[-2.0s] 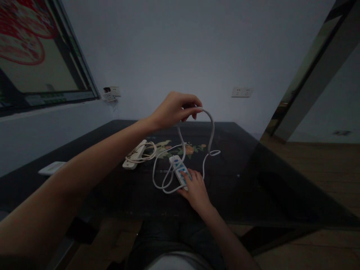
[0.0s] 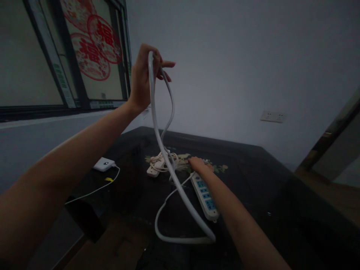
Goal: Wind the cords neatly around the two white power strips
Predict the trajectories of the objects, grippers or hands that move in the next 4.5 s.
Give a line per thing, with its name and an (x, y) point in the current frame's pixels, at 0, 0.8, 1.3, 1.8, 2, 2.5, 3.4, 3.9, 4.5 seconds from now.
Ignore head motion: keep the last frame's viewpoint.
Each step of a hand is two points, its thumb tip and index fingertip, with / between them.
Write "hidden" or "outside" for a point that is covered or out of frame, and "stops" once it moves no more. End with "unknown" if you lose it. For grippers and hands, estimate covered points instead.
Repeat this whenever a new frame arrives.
white power strip with blue sockets and attached cord: (204, 196) (205, 196) (206, 197) (206, 197) (206, 196) (204, 195) (199, 204) (202, 196) (203, 195)
left hand: (158, 55)/(162, 58) (181, 92)/(184, 92) (215, 103)/(221, 103) unknown
right hand: (188, 167)/(188, 162) (238, 189)/(238, 189) (198, 159)/(186, 155) (186, 150)/(188, 151) (202, 140)/(205, 140) (242, 134)/(245, 136) (241, 162)/(242, 163) (250, 176)/(247, 177) (279, 230)/(280, 235)

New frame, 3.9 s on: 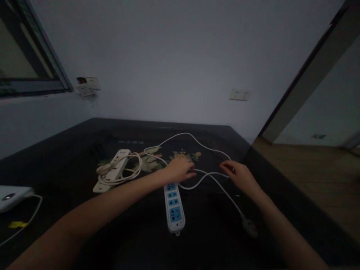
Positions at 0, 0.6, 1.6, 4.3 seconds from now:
white power strip with blue sockets and attached cord: (173, 202) (173, 201) (175, 211) (172, 195)
left hand: (193, 173)/(191, 169) (197, 176)/(197, 176) (228, 174)/(237, 174) (182, 167)/(185, 160)
right hand: (222, 167)/(219, 168) (250, 222)/(250, 224) outside/(332, 252) (249, 209)/(250, 209)

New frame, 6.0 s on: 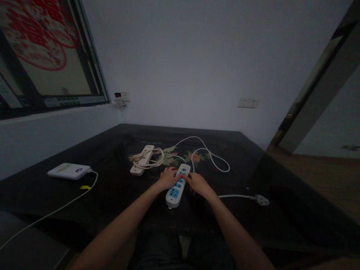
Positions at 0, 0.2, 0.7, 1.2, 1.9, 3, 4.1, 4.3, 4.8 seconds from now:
white power strip with blue sockets and attached cord: (178, 185) (181, 177) (185, 175) (187, 184) (183, 170) (181, 166) (180, 164) stops
left hand: (182, 174)/(180, 173) (186, 172)/(185, 161) (186, 178)/(191, 169) (183, 191)/(195, 179) (184, 177)/(187, 167) (186, 169)/(182, 161) (183, 165)/(182, 158) (178, 160)/(182, 159) (180, 161)/(181, 159)
right hand: (184, 176)/(186, 181) (186, 171)/(184, 170) (201, 162)/(201, 154) unknown

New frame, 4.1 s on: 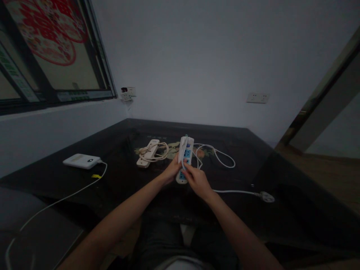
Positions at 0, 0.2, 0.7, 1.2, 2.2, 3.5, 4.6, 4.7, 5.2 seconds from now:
left hand: (188, 160)/(187, 153) (183, 154)/(186, 154) (185, 156)/(185, 154) (182, 155)/(183, 154) (183, 156)/(187, 156) (180, 153)/(184, 152) stops
right hand: (183, 172)/(180, 163) (186, 170)/(183, 159) (184, 172)/(182, 163) (187, 169)/(185, 161) (188, 170)/(183, 161) (205, 157)/(210, 162) (206, 166)/(210, 173) (207, 164)/(212, 171) (206, 163)/(213, 169)

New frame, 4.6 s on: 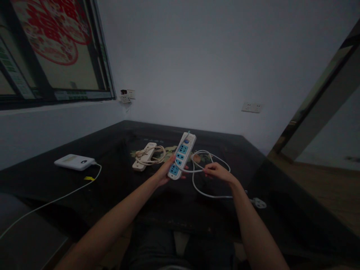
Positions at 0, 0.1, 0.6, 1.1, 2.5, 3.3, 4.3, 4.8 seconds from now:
white power strip with blue sockets and attached cord: (182, 156) (182, 156) (183, 157) (191, 165) (200, 180) (189, 162) (178, 157) (180, 156)
left hand: (176, 155)/(184, 158) (177, 155)/(185, 160) (178, 156)/(184, 164) (184, 164)/(190, 172) (193, 182)/(193, 184) (184, 170)/(181, 163) (177, 160)/(176, 157) (178, 156)/(180, 157)
right hand: (202, 170)/(206, 177) (203, 169)/(208, 176) (202, 168)/(208, 174) (203, 165)/(208, 171) (194, 170)/(198, 170) (186, 158)/(186, 159) (179, 158)/(180, 162) (186, 154)/(183, 160)

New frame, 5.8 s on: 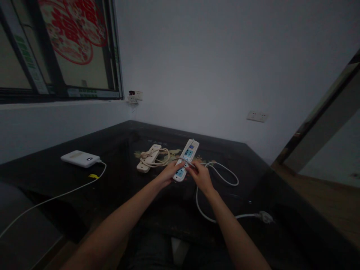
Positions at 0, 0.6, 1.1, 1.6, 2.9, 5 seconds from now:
white power strip with blue sockets and attached cord: (186, 160) (188, 158) (187, 159) (189, 160) (186, 155) (200, 175)
left hand: (186, 163)/(187, 164) (188, 164)/(187, 164) (186, 163)/(186, 166) (188, 164)/(188, 170) (185, 160)/(187, 161) (190, 183)/(190, 174)
right hand: (187, 168)/(187, 166) (187, 168)/(187, 167) (185, 169)/(185, 167) (188, 165)/(186, 167) (192, 161)/(193, 169) (186, 166)/(188, 167)

